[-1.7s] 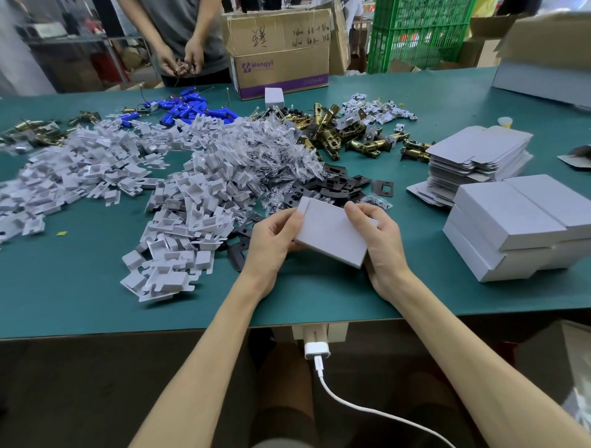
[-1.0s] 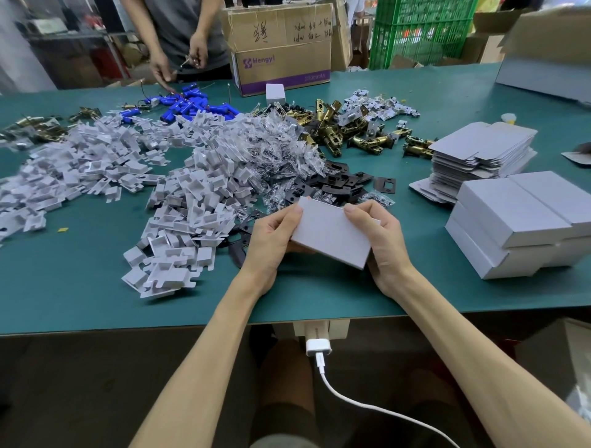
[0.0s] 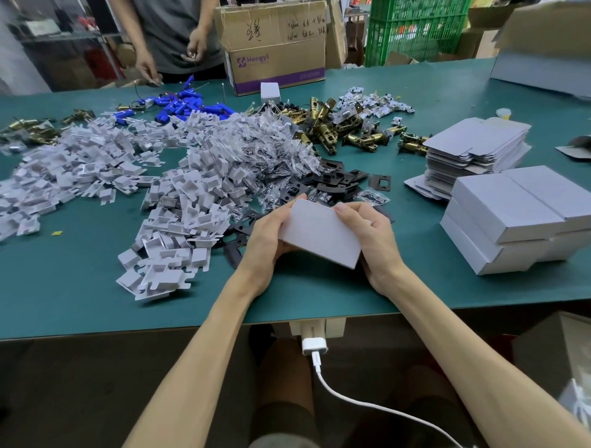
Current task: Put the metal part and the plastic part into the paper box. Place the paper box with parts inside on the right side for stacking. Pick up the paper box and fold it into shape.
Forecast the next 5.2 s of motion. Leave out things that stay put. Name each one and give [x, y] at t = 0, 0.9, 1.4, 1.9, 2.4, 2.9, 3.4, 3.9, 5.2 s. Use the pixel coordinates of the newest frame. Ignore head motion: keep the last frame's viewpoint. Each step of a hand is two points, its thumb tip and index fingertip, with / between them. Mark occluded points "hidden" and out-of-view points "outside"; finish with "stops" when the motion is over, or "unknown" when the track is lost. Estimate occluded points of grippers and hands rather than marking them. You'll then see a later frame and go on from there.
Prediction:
white paper box: [320, 233] [316, 229] [318, 237] [421, 230] [487, 238] stops
white paper box: [478, 137] [478, 137] [478, 137] [478, 137] [478, 137] [478, 137] [478, 137] [482, 134] [296, 217]
left hand: [288, 206]/[306, 197] [293, 215]/[294, 201] [306, 219]/[307, 202] [315, 229]/[327, 221] [313, 229]/[328, 222] [311, 230]/[326, 224] [311, 230]/[326, 226] [309, 227]/[324, 222] [299, 213]/[295, 206]
right hand: [335, 206]/[335, 215] [325, 208]/[325, 210] [298, 254]/[313, 207] [404, 239]/[412, 213] [375, 238]/[380, 214] [393, 235]/[398, 216] [408, 177]/[417, 149] [458, 165]/[457, 155] [333, 233]/[339, 204]

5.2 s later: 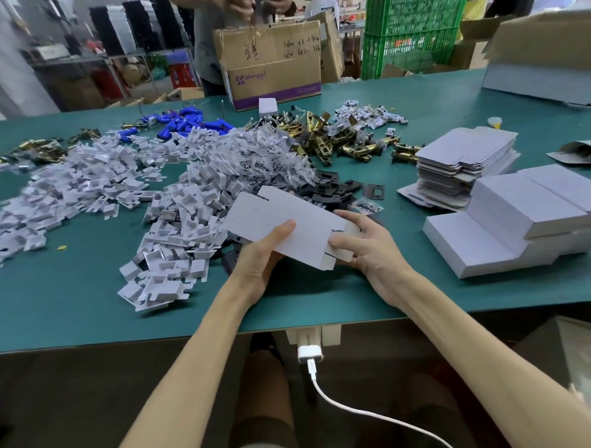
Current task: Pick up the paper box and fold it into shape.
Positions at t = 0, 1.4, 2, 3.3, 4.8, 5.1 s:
white paper box: [291, 227] [280, 223] [298, 237] [317, 244] [325, 273] [331, 280]
left hand: [292, 223]/[290, 216] [286, 214]/[302, 221] [294, 217]/[305, 224] [304, 234]/[312, 217] [300, 229]/[302, 205] [313, 238]/[317, 228]
right hand: [327, 241]/[332, 213] [309, 243]/[305, 226] [332, 245]/[318, 220] [335, 220]/[333, 201] [331, 228]/[324, 234] [333, 227]/[325, 229]

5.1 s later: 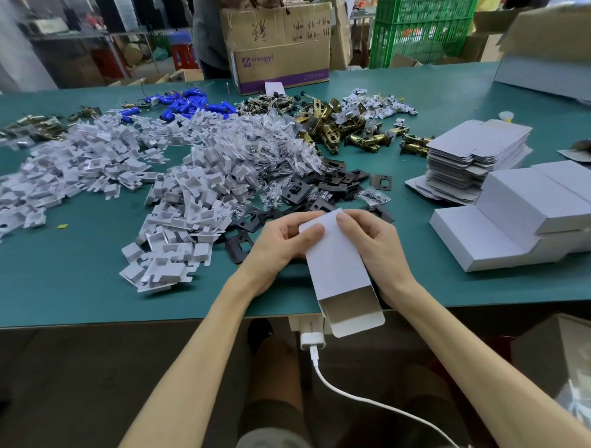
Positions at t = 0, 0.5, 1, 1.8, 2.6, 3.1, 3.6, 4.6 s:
white paper box: [338, 268] [316, 220] [336, 210] [340, 204] [335, 217] [332, 217] [333, 218] [322, 209]
left hand: [319, 226]/[324, 217] [282, 204]/[285, 193] [299, 219]/[294, 198] [304, 214]/[296, 189] [285, 213]/[292, 198] [282, 213]/[291, 198] [282, 210]/[296, 200] [284, 217]/[288, 204]
right hand: [341, 215]/[333, 217] [330, 235]/[338, 217] [358, 211]/[364, 206] [361, 210]/[374, 187] [356, 215]/[365, 197] [352, 218]/[349, 213] [346, 225]/[341, 218] [325, 236]/[325, 218]

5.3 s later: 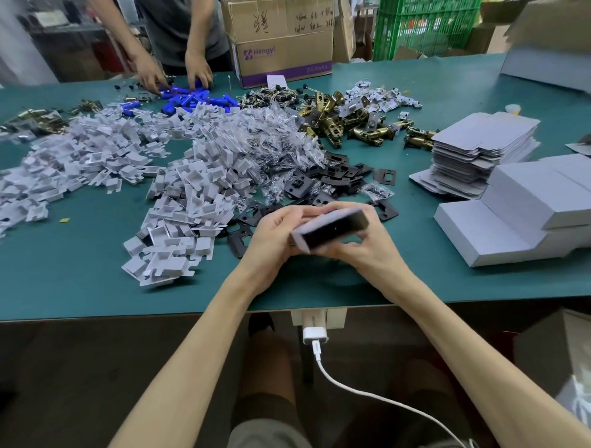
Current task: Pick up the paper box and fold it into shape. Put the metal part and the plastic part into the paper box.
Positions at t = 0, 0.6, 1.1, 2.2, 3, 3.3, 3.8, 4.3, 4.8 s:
white paper box: [330, 229] [295, 193] [301, 192] [319, 192] [328, 201] [329, 216] [329, 220] [284, 196] [294, 217]
brass metal latch: hidden hidden [330, 133] [346, 104] [327, 155] [314, 178] hidden hidden hidden
left hand: [301, 213]/[320, 212] [283, 197]/[299, 201] [288, 193]/[300, 207] [317, 214]/[308, 205] [323, 223]/[316, 206] [330, 225]/[321, 206] [325, 223]/[320, 213] [271, 194]/[290, 198] [304, 210]/[294, 198]
right hand: [313, 247]/[321, 211] [336, 193]/[335, 192] [324, 144]/[329, 134] [363, 81]/[356, 67] [331, 137]/[319, 128] [314, 171]/[311, 163] [322, 174]/[313, 187] [329, 171]/[323, 162] [254, 154]/[253, 151]

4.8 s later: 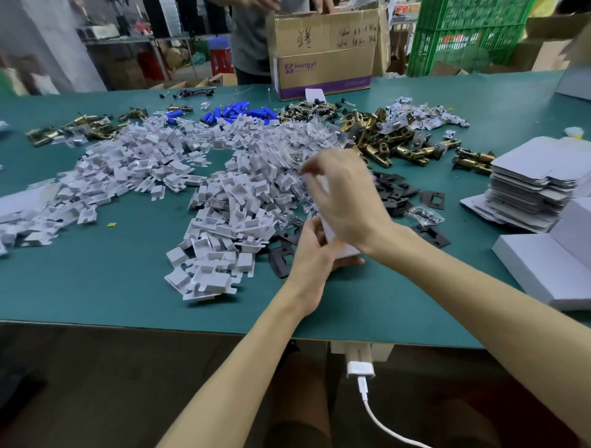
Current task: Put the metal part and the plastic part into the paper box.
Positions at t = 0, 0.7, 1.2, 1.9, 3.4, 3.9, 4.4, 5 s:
white paper box: [340, 238] [339, 207] [350, 199] [358, 221] [318, 213] [325, 212] [329, 211] [337, 212]
white plastic part: hidden [257, 229] [292, 197] [359, 177] hidden hidden hidden hidden
black strike plate: hidden hidden hidden hidden hidden [349, 194] [358, 191] [368, 171]
left hand: [352, 233]/[340, 219] [345, 233]/[350, 229] [350, 229]/[354, 225] [355, 231]/[353, 221] [306, 215]/[324, 216] [313, 215]/[330, 214] [316, 214]/[327, 214] [329, 216]/[335, 217]
right hand: [307, 174]/[305, 171] [267, 224]/[269, 225] [286, 189]/[285, 192] [357, 161]/[362, 162] [343, 210]/[344, 191] [349, 203]/[352, 195] [361, 188]/[361, 192] [377, 173]/[386, 163]

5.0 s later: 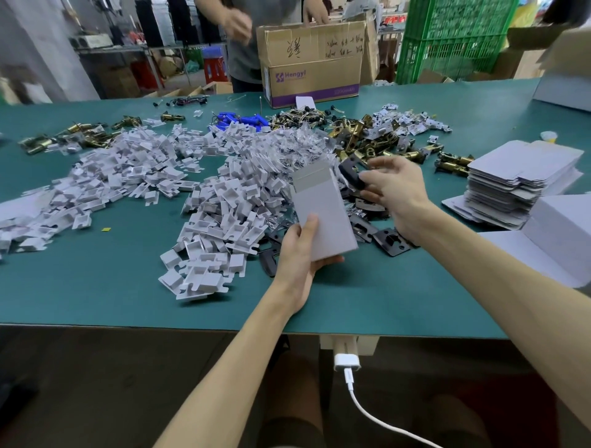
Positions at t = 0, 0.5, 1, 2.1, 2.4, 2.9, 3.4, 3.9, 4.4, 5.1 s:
white paper box: [324, 212] [338, 219] [342, 229] [349, 215] [350, 213] [350, 212] [346, 230] [345, 230] [340, 233] [359, 265]
black strike plate: [353, 174] [335, 165] hidden hidden hidden hidden hidden hidden hidden hidden
left hand: [316, 217]/[322, 218] [335, 221]/[331, 224] [336, 227]/[334, 229] [336, 240]/[342, 229] [336, 243]/[341, 229] [343, 239]/[341, 225] [343, 233]/[334, 230] [340, 233]/[333, 229] [334, 228]/[312, 199] [335, 231]/[348, 231]
right hand: [361, 176]/[369, 166] [341, 157]/[336, 150] [346, 179]/[336, 191] [297, 201]/[292, 207] [300, 208]/[297, 216] [290, 193]/[285, 196] [346, 184]/[339, 168] [353, 173]/[347, 170] [354, 210]/[353, 186] [367, 230]/[357, 232]

